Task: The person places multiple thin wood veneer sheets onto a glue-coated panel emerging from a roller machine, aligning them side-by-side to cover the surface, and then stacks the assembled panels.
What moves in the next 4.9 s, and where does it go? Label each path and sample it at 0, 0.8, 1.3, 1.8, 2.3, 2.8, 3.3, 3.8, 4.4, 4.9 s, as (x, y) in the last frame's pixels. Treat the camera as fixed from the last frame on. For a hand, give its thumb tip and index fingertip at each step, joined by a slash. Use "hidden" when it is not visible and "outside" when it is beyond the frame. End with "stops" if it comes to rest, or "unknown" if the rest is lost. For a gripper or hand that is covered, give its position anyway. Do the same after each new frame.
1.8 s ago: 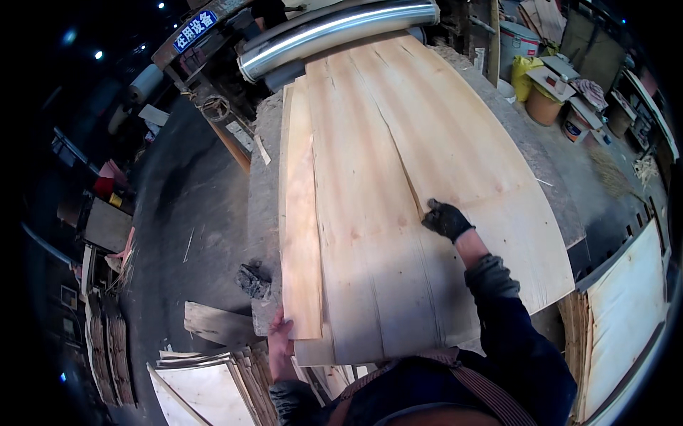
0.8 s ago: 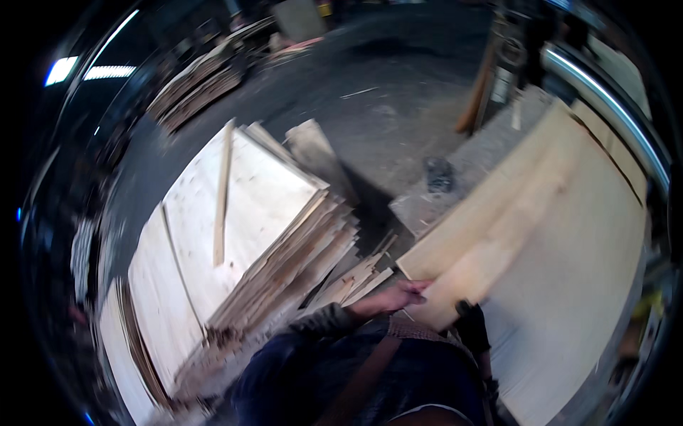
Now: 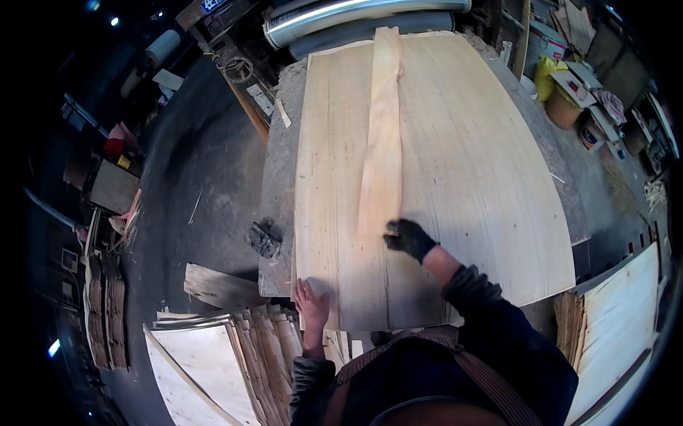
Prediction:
narrow veneer strip: (384, 128) (384, 100) (388, 82) (342, 44) (342, 44) hidden hidden hidden hidden hidden
tan veneer sheet with fine cracks: (432, 160) (425, 175) (426, 156) (408, 168) (408, 190) (409, 119) (395, 70) (395, 70) hidden hidden
pale veneer sheet with orange knots: hidden hidden hidden hidden hidden (423, 272) (423, 272) (416, 182) (417, 146) (411, 90)
left hand: (326, 297)/(304, 282) (309, 291)/(310, 276) (305, 301)/(300, 282) (299, 298)/(292, 269) (304, 312)/(297, 289) (281, 257)/(276, 250) (320, 289)/(300, 274) (300, 280)/(296, 259) (308, 290)/(295, 275) (321, 295)/(296, 280)
right hand: (390, 223)/(389, 223) (420, 241)/(413, 238) (395, 145)/(390, 147) (424, 294)/(412, 291) (453, 325)/(451, 327) (441, 207)/(438, 212) (414, 224)/(407, 222) (445, 319)/(437, 321) (444, 260)/(438, 271) (429, 181)/(424, 179)

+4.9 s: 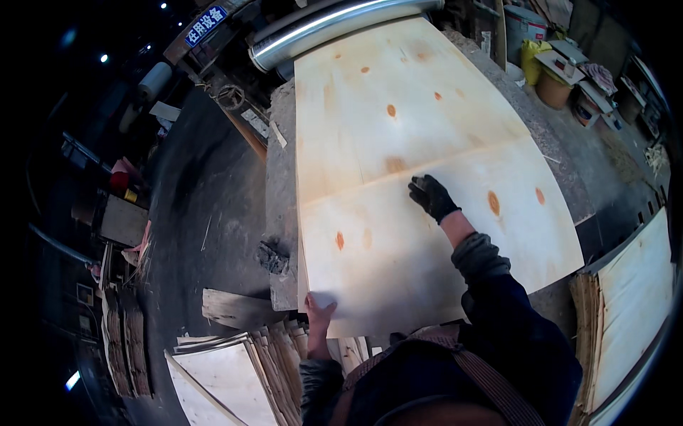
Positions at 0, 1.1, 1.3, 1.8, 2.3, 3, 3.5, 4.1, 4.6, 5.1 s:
pale veneer sheet with orange knots: (422, 240) (412, 167) (418, 152) (406, 113) (374, 59) (374, 59) hidden hidden hidden hidden
streaked veneer sheet with jagged edge: hidden hidden (418, 233) (418, 233) (418, 233) (398, 184) (410, 166) (425, 164) (412, 102) (412, 102)
left hand: (333, 304)/(308, 293) (306, 294)/(295, 280) (334, 306)/(313, 292) (338, 309)/(315, 296) (312, 293)/(307, 291) (310, 295)/(306, 288) (314, 289)/(302, 283) (310, 287)/(303, 278) (383, 265)/(379, 255) (502, 309)/(498, 300)
right hand: (423, 182)/(418, 180) (460, 277)/(452, 279) (447, 248)/(441, 255) (424, 187)/(421, 189) (442, 265)/(432, 260) (467, 285)/(459, 289) (477, 271)/(470, 268) (462, 280)/(456, 285) (487, 402)/(482, 401) outside

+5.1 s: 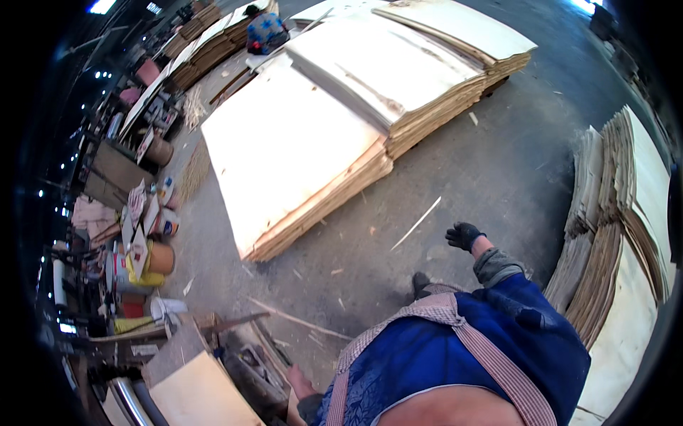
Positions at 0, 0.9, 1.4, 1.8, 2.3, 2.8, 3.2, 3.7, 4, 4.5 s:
veneer sheet with long brown knots: (384, 59) (382, 54) (385, 33) (386, 47) (401, 79) (408, 96) (408, 152) (372, 211) (303, 336) outside
left hand: (296, 363)/(294, 361) (339, 153)/(333, 154) (371, 86)/(373, 94) (374, 75)/(375, 80) (360, 123)/(359, 128) (402, 137)/(391, 143) (391, 201)/(381, 202) (378, 357)/(372, 354) outside outside
right hand: (455, 223)/(450, 225) (410, 119)/(404, 127) (424, 83)/(411, 90) (448, 92)/(441, 108) (511, 145)/(504, 153) (481, 149)/(478, 151) (490, 111)/(485, 110) (462, 118)/(450, 113) (345, 188)/(335, 187) (207, 315)/(204, 313)

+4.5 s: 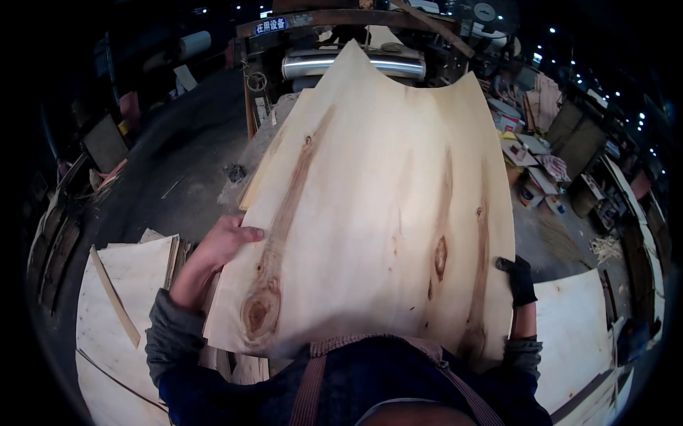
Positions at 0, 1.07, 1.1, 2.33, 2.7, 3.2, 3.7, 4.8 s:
veneer sheet with long brown knots: (368, 213) (351, 109) (351, 110) (299, 114) (298, 132) (243, 167) (315, 109) (326, 108)
left hand: (261, 231)/(264, 228) (251, 192)/(248, 190) (251, 194)/(248, 191) (244, 172)/(245, 164) (251, 186)/(251, 181) (246, 193)/(246, 196) (254, 214)/(247, 204) (239, 198)/(238, 197)
right hand: (501, 263)/(499, 255) (446, 199)/(449, 201) (445, 200)/(449, 201) (345, 208)/(335, 217) (344, 205)/(340, 211) (341, 204)/(342, 204) (335, 201)/(330, 204) (345, 191)/(338, 194)

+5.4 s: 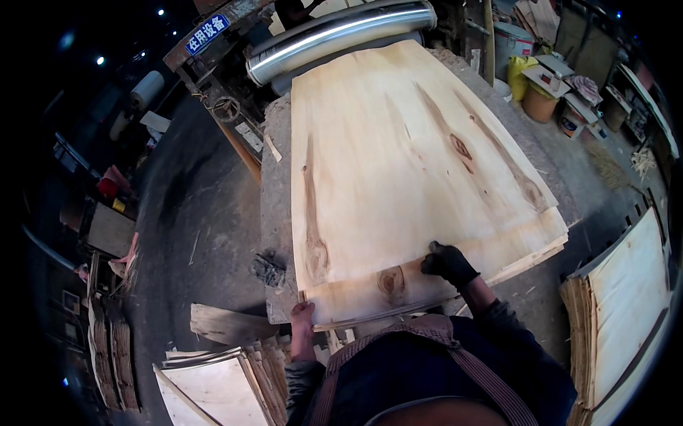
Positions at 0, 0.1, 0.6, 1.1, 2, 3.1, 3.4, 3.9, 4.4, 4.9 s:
veneer sheet with long brown knots: (406, 149) (405, 141) (383, 107) (357, 73) hidden hidden hidden hidden hidden hidden
veneer sheet with long brown knots: (416, 279) (416, 279) (416, 279) (406, 192) (400, 122) (347, 59) hidden hidden hidden hidden
veneer sheet with two brown knots: hidden hidden hidden hidden (413, 253) (398, 170) (396, 135) (374, 93) (374, 93) hidden
pale veneer sheet with short streaks: hidden hidden hidden hidden hidden (405, 303) (405, 303) (405, 303) (400, 186) (399, 140)
left hand: (312, 303)/(309, 303) (311, 304)/(309, 304) (312, 307)/(312, 304) (310, 295)/(309, 285) (333, 313)/(314, 303) (300, 302)/(289, 289) (334, 311)/(311, 299) (316, 307)/(309, 299) (289, 298)/(279, 282) (334, 312)/(311, 302)
right hand: (435, 242)/(430, 253) (429, 233)/(425, 242) (404, 199)/(398, 200) (437, 299)/(427, 302) (419, 194)/(413, 193) (448, 269)/(443, 275) (422, 212)/(419, 216) (416, 279)/(405, 276) (446, 290)/(437, 297) (416, 232)/(411, 237)

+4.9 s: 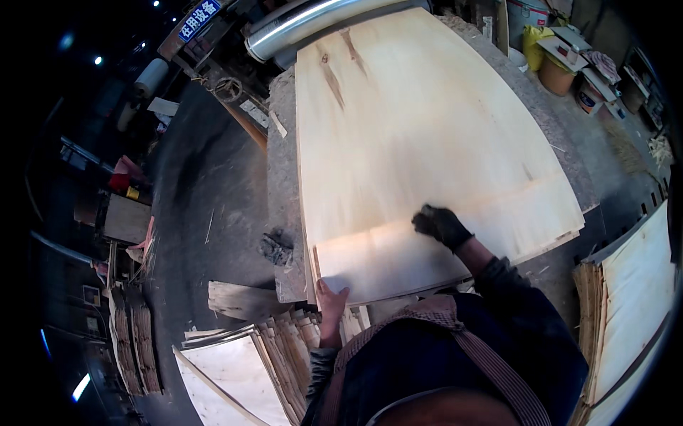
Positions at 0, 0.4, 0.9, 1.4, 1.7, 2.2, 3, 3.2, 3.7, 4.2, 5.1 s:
streaked veneer sheet with jagged edge: hidden hidden hidden hidden hidden hidden (467, 256) (467, 256) (467, 256) (407, 164) (414, 151)
pale veneer sheet with short streaks: (406, 112) (385, 76) (385, 76) hidden hidden hidden hidden hidden hidden hidden hidden
pale veneer sheet with corner streaks: (422, 261) (422, 261) (415, 173) (417, 132) (407, 99) (369, 57) hidden hidden hidden hidden hidden
veneer sheet with knots along one side: hidden hidden hidden (424, 268) (424, 268) (412, 185) (406, 133) (406, 109) (367, 65) (367, 65) hidden
left hand: (344, 289)/(322, 278) (335, 290)/(322, 278) (309, 284)/(301, 268) (334, 287)/(320, 275) (341, 289)/(319, 279) (312, 286)/(302, 269) (323, 288)/(307, 277) (345, 292)/(317, 281) (318, 286)/(313, 275) (307, 282)/(304, 269) (306, 283)/(301, 272)
right hand: (426, 209)/(420, 214) (409, 221)/(402, 216) (452, 275)/(444, 282) (449, 224)/(443, 234) (426, 177)/(420, 175) (434, 274)/(423, 274) (428, 241)/(419, 246) (414, 193)/(408, 193) (424, 268)/(413, 267) (450, 280)/(441, 282) (453, 269)/(443, 273)

